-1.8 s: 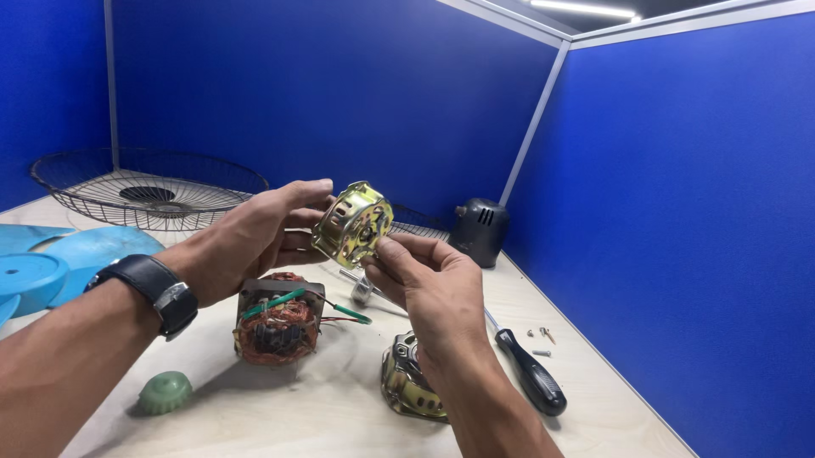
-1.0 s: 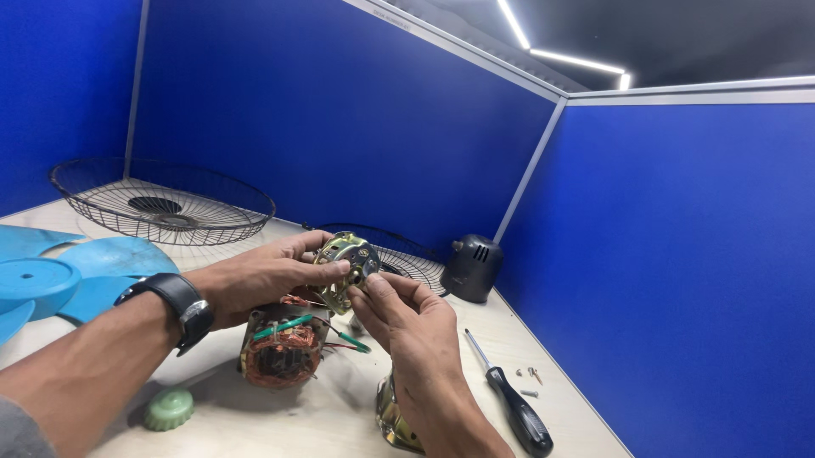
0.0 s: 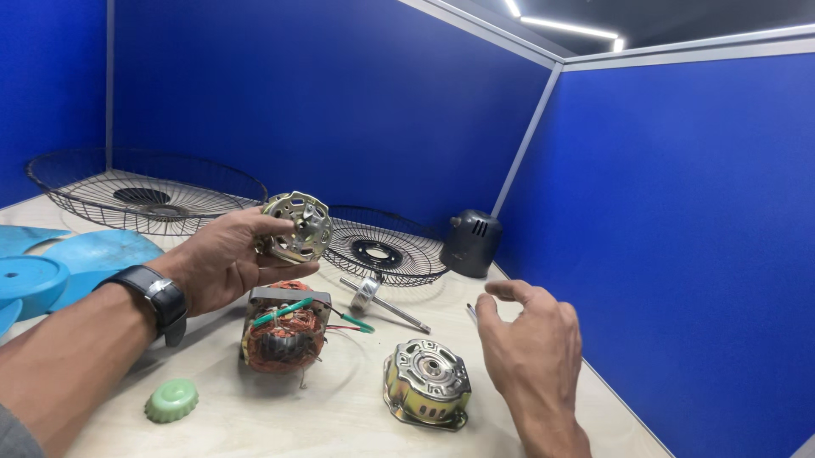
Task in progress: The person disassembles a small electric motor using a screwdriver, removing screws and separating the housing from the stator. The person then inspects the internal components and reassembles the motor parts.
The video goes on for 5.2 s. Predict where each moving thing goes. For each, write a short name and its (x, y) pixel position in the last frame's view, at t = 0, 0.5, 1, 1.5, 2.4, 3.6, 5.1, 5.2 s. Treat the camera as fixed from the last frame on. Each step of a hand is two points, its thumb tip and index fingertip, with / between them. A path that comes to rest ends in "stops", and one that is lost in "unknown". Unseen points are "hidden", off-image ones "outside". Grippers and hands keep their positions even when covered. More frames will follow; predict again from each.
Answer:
gold motor end cover with bracket: (295, 229) (298, 229) (293, 238) (308, 220) (293, 229) (294, 241) (302, 245) (303, 246)
black-handled screwdriver: (472, 313) (507, 354) (424, 297) (417, 284) (383, 290) (383, 288) (403, 297) (404, 296)
left hand: (287, 219)/(297, 223) (292, 219)/(300, 225) (302, 237)/(306, 237) (310, 237)/(302, 188) (300, 235)/(296, 231) (307, 244)/(311, 224) (306, 259)/(316, 247) (309, 262)/(316, 249)
right hand: (483, 298)/(495, 284) (503, 363)/(516, 352) (428, 294)/(419, 318) (417, 282)/(412, 303) (390, 291)/(380, 307) (382, 297)/(385, 278) (423, 260)/(415, 300) (414, 277)/(411, 310)

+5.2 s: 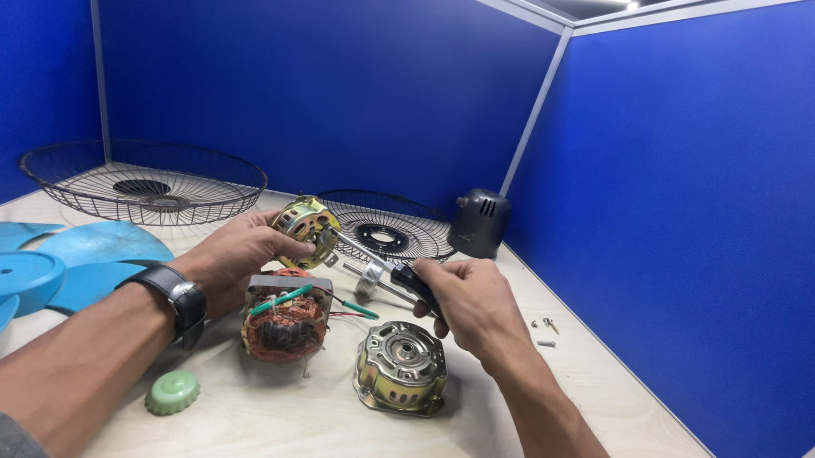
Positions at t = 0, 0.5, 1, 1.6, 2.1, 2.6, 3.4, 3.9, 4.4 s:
left hand: (311, 248)/(318, 236) (311, 251)/(321, 236) (310, 247)/(318, 236) (312, 245)/(320, 237) (313, 246)/(324, 234) (315, 241)/(321, 234) (315, 226)/(321, 229) stops
right hand: (417, 260)/(416, 294) (430, 252)/(421, 288) (415, 251)/(421, 309) (404, 273)/(406, 300) (408, 278)/(411, 316) (404, 267)/(417, 309) (395, 288)/(406, 273) (400, 269)/(410, 259) (402, 279)/(408, 262)

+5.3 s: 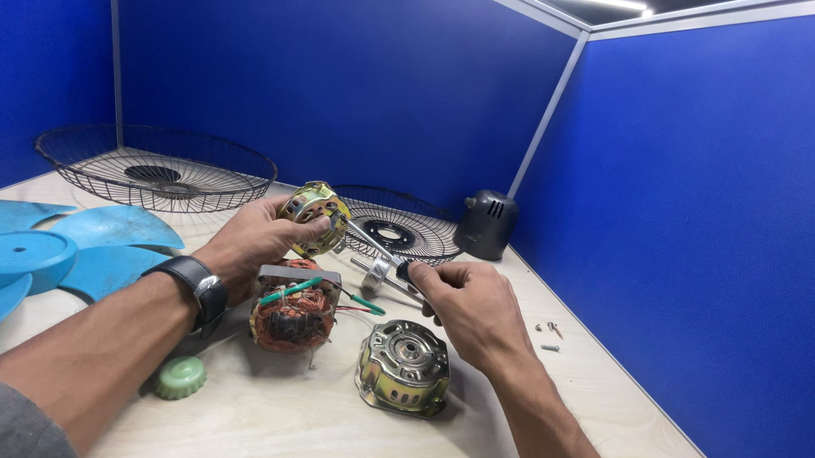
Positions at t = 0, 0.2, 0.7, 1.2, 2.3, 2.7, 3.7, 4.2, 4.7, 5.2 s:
deep gold motor housing with silver top: (404, 368) (404, 368) (404, 368) (404, 368) (404, 368) (404, 368) (404, 368) (404, 368) (404, 368) (402, 384)
right hand: (413, 265)/(426, 310) (403, 275)/(420, 278) (399, 286)/(420, 273) (399, 281)/(418, 270) (395, 290)/(407, 298) (391, 290)/(408, 269) (402, 267)/(398, 279) (399, 271)/(397, 282) (398, 273)/(396, 281) (395, 282)/(412, 282)

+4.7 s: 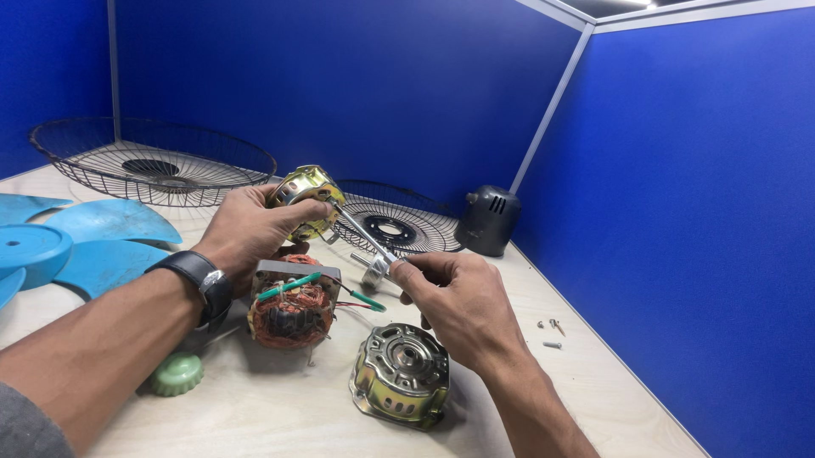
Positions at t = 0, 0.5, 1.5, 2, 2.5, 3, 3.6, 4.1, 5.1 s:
deep gold motor housing with silver top: (401, 375) (402, 380) (406, 395) stops
right hand: (398, 267)/(397, 276) (395, 277)/(412, 277) (397, 270)/(410, 259) (391, 271)/(408, 257) (395, 273)/(405, 251) (396, 286)/(408, 261) (394, 279)/(406, 248) (390, 275)/(396, 247) (413, 245)/(417, 298)

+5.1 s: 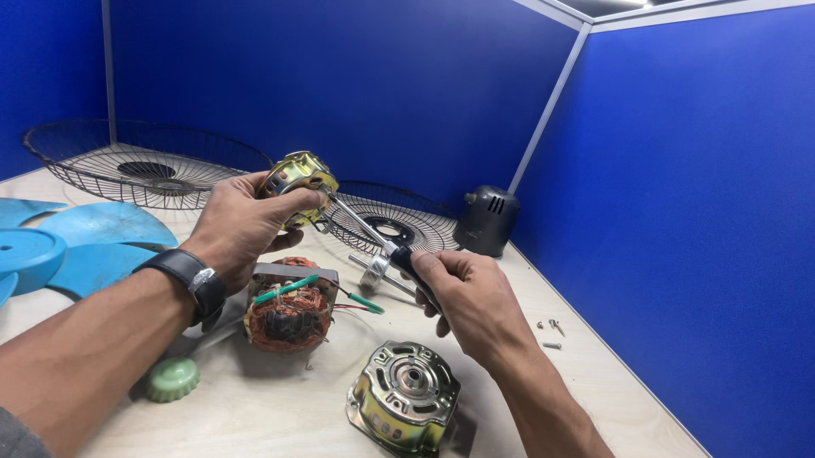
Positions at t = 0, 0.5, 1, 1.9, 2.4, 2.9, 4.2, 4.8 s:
right hand: (412, 244)/(416, 298) (414, 251)/(413, 292) (406, 255)/(402, 285) (412, 249)/(405, 295) (407, 251)/(409, 288) (410, 257)/(408, 301) (412, 252)/(406, 278) (422, 253)/(414, 289)

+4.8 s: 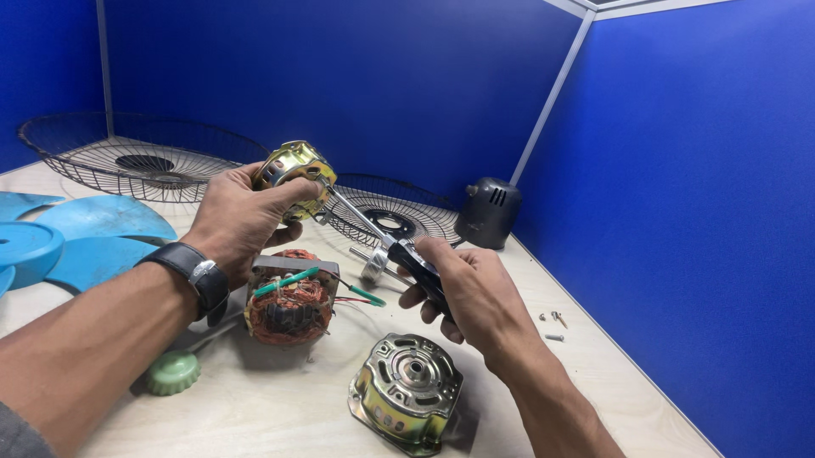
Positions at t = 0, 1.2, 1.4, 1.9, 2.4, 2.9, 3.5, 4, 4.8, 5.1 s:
gold motor end cover with bracket: (295, 179) (292, 176) (292, 175) (297, 178) (300, 175) (307, 178) (306, 177) (306, 184) (317, 212) (317, 209)
black-handled screwdriver: (402, 256) (400, 253) (398, 256) (400, 259) (401, 262) (400, 270) (411, 254) (419, 232) (398, 243) (394, 243)
left hand: (316, 191)/(308, 182) (312, 188)/(304, 176) (312, 183)/(305, 176) (318, 190)/(309, 179) (320, 188)/(311, 177) (326, 192)/(319, 184) (326, 190)/(320, 183) (326, 200)/(321, 192) (331, 223)/(329, 222) (333, 222)/(329, 223)
right hand: (421, 245)/(414, 282) (411, 257)/(403, 254) (395, 274)/(404, 240) (391, 266)/(404, 258) (387, 274)/(402, 248) (382, 278)/(400, 256) (379, 257)/(391, 232) (372, 217)/(374, 235) (347, 223)/(349, 236) (353, 219)/(362, 249)

